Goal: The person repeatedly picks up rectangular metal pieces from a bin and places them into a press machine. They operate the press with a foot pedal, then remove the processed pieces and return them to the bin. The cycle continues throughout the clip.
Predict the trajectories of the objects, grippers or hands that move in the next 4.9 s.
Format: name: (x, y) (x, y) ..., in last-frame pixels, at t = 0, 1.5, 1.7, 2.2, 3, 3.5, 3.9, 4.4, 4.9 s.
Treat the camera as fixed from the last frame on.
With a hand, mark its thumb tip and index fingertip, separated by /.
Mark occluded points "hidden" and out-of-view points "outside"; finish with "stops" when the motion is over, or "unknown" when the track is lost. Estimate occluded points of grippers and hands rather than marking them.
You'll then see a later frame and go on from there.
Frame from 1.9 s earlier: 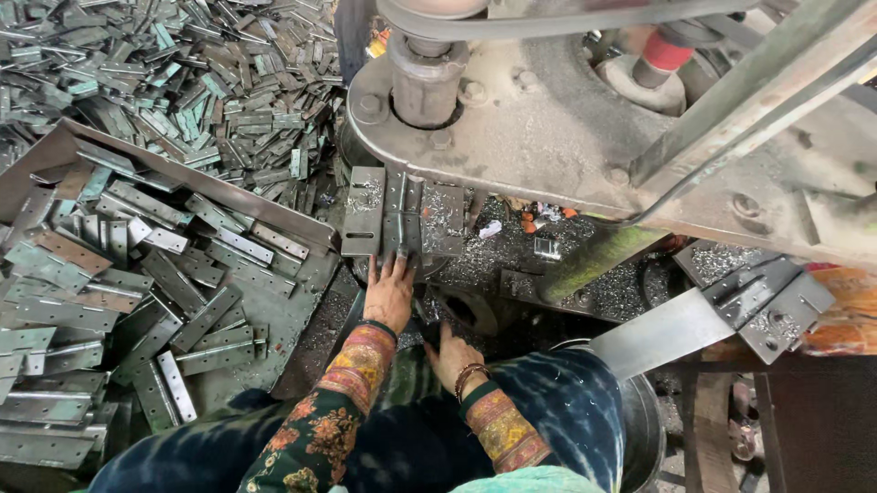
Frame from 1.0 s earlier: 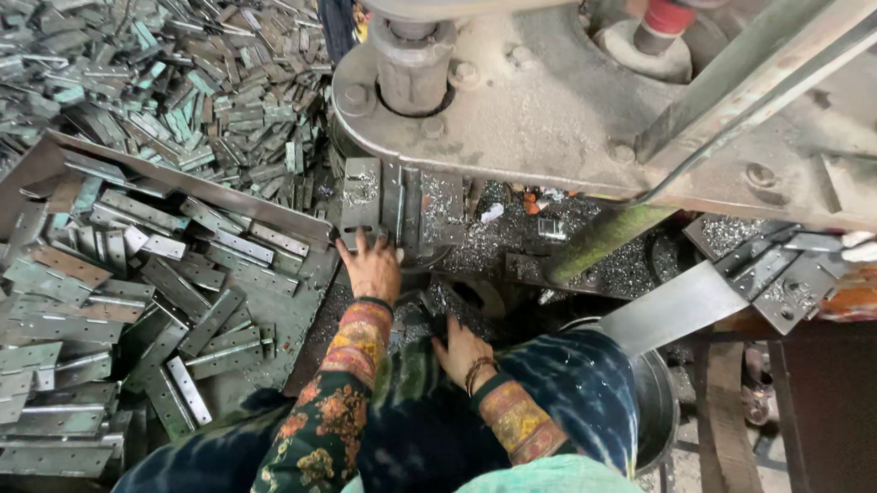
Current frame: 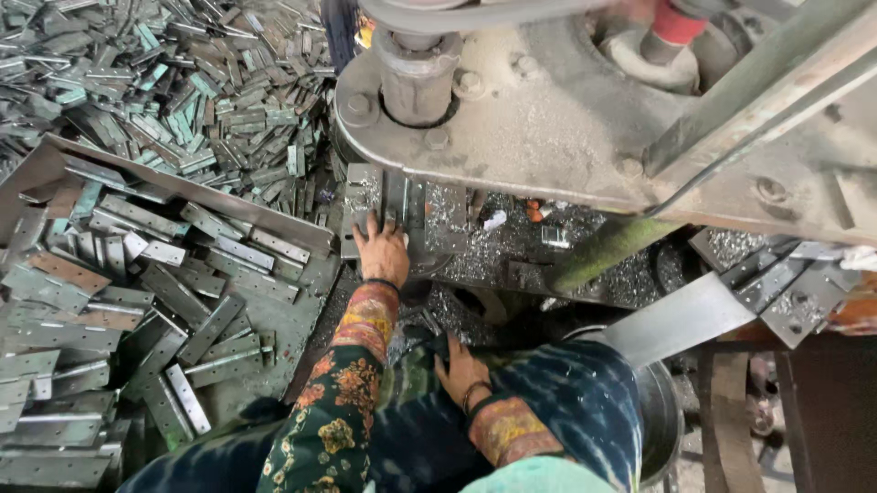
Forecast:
grey metal hinge leaf: (406, 203) (405, 176) (402, 193) (402, 238) (408, 257) (400, 235) (404, 227) (400, 204) (400, 206)
black press lever handle: (438, 345) (442, 320) (443, 315) (433, 322) (423, 320) (427, 330) (439, 344) (437, 340) (429, 336)
left hand: (400, 239)/(399, 225) (396, 215)/(394, 203) (405, 229)/(389, 224) (386, 283)/(389, 264) (362, 262)/(345, 237) (399, 278)/(392, 255) (396, 281)/(394, 256) (394, 246)/(388, 232) (389, 238)/(390, 222)
right hand: (432, 356)/(448, 327) (436, 332)/(454, 313) (439, 325)/(453, 305) (428, 335)/(445, 311) (433, 275)/(435, 253) (424, 347)/(438, 307) (433, 363)/(455, 341) (432, 353)/(449, 326) (426, 347)/(446, 328)

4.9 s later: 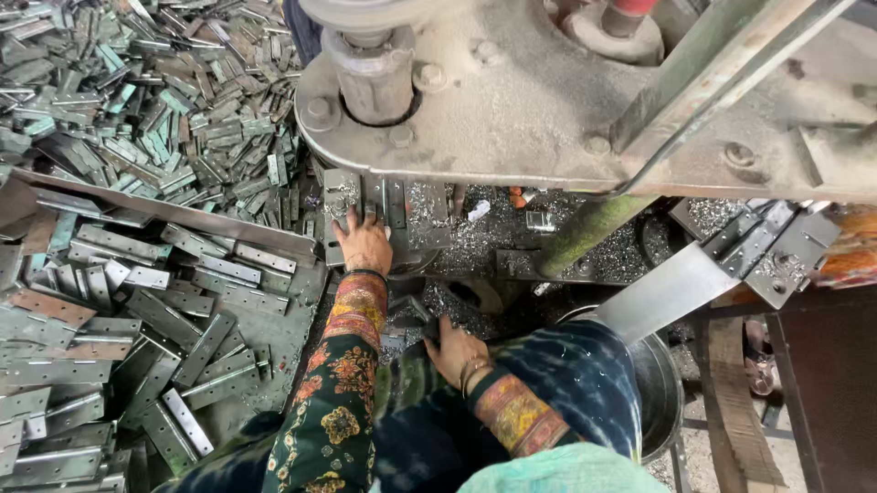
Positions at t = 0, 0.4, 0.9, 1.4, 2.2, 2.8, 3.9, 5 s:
grey metal hinge leaf: (388, 203) (388, 203) (392, 202) (389, 193) (386, 184) (386, 184) hidden hidden
grey metal hinge leaf: (219, 385) (219, 385) (219, 385) (219, 385) (219, 385) (246, 367) (394, 239) (392, 223)
black press lever handle: (430, 330) (436, 338) (437, 339) (432, 326) (448, 333) (442, 335) (433, 328) (439, 339)
left hand: (380, 236)/(380, 220) (380, 243)/(381, 225) (380, 249)/(382, 228) (380, 241)/(377, 224) (315, 322)/(300, 299) (261, 351)/(254, 339) (399, 284)/(391, 254) (390, 266)/(382, 245)

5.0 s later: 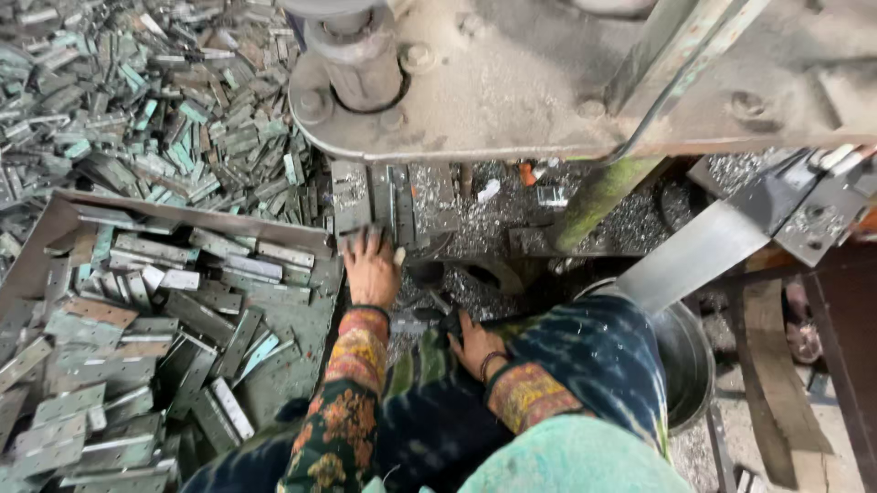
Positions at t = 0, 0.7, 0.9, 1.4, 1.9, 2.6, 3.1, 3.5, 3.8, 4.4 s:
grey metal hinge leaf: (395, 212) (393, 213) (391, 194) (395, 196) (395, 192) (390, 194) (396, 235) (408, 277) (415, 234) (399, 232)
left hand: (398, 256)/(389, 236) (394, 253)/(389, 244) (390, 232)/(388, 225) (388, 238)/(387, 213) (381, 220)/(381, 210) (381, 230)/(379, 218) (383, 280)/(385, 260) (371, 274)/(368, 262) (373, 248)/(374, 235) (392, 270)/(390, 244)
right hand: (450, 336)/(462, 306) (448, 346)/(463, 314) (441, 336)/(456, 311) (447, 335)/(458, 304) (448, 346)/(460, 316) (438, 328)/(452, 308) (437, 331)/(452, 302) (434, 291)/(445, 270) (444, 245)/(448, 233) (425, 306)/(428, 269)

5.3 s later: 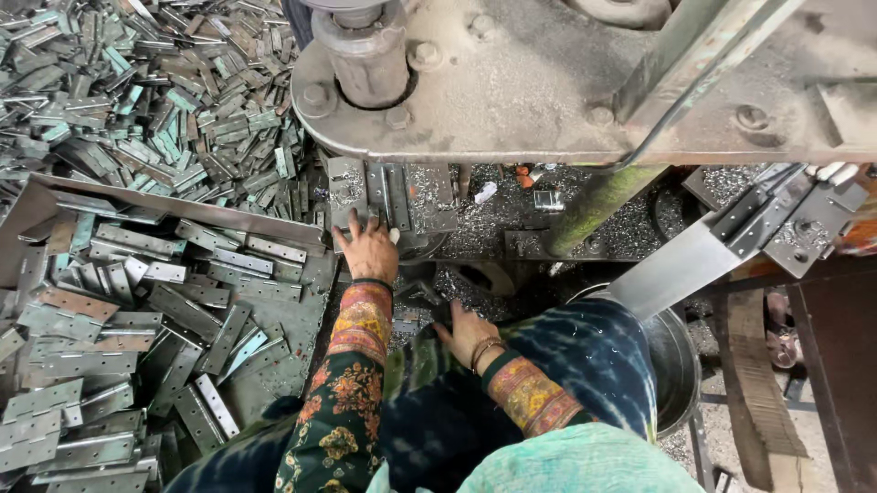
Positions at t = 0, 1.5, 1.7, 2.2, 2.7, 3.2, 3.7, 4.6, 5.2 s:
grey metal hinge leaf: (391, 199) (387, 184) (392, 184) (380, 174) (380, 174) (380, 174) (380, 174) hidden hidden
teal-tinted metal hinge leaf: (244, 352) (244, 352) (244, 352) (244, 352) (257, 349) (261, 351) (278, 321) (395, 204) (392, 207)
black press lever handle: (443, 316) (443, 326) (448, 328) (445, 317) (440, 327) (440, 328) (440, 324) (439, 314) (446, 335)
left hand: (387, 238)/(381, 225) (382, 219)/(378, 206) (381, 218)/(381, 204) (310, 321)/(288, 297) (258, 342)/(249, 336) (264, 333)/(259, 328) (283, 329)/(273, 324) (406, 262)/(400, 238) (407, 263)/(399, 214)

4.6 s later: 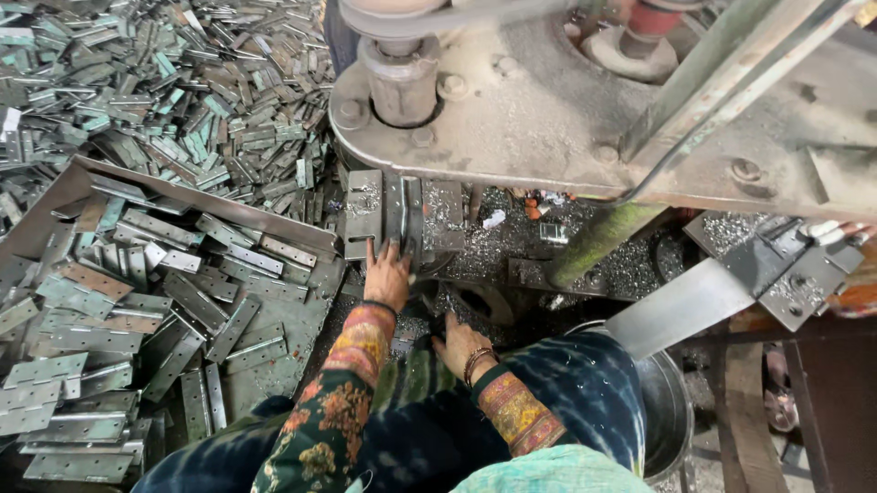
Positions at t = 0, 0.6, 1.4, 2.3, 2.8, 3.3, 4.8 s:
black press lever handle: (437, 327) (441, 352) (434, 329) (435, 332) (442, 342) (439, 352) (438, 322)
left hand: (411, 277)/(408, 253) (412, 276)/(410, 230) (399, 264)/(405, 247) (402, 248)/(395, 248) (385, 262)/(394, 243) (397, 246)/(398, 230) (393, 291)/(396, 269)

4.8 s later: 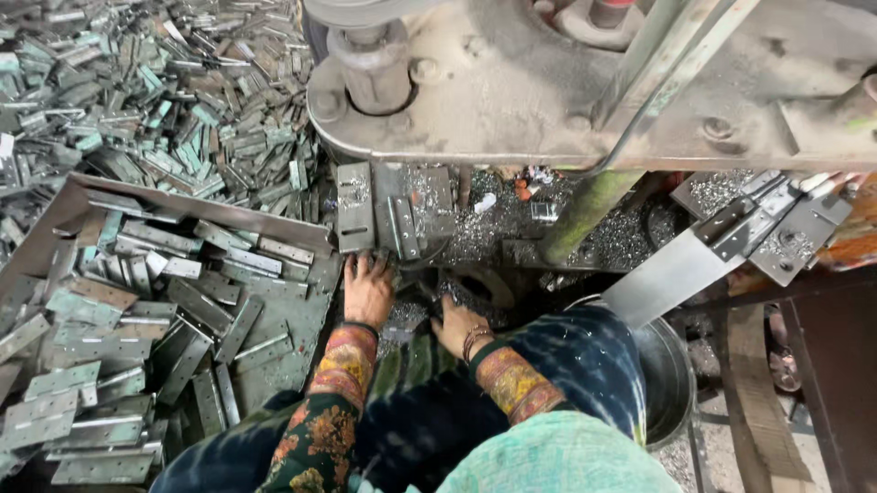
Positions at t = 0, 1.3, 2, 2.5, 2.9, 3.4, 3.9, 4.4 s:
teal-tinted metal hinge leaf: (401, 227) (393, 246) (401, 226) (394, 221) (395, 220) (396, 193) (396, 201) (390, 181)
black press lever handle: (436, 310) (434, 319) (449, 335) (439, 331) (442, 337) (444, 316) (444, 332) (450, 319)
left hand: (390, 284)/(390, 263) (356, 261)/(343, 236) (384, 271)/(389, 257) (389, 259)/(385, 250) (388, 254)/(385, 243) (391, 240)/(391, 229) (388, 232)/(387, 218) (331, 286)/(314, 266)
right hand: (433, 324)/(448, 305) (420, 269)/(419, 255) (442, 352)/(462, 318) (436, 343)/(454, 320) (437, 345)/(454, 314) (438, 331)/(451, 307) (442, 345)/(454, 314) (448, 334)/(461, 306)

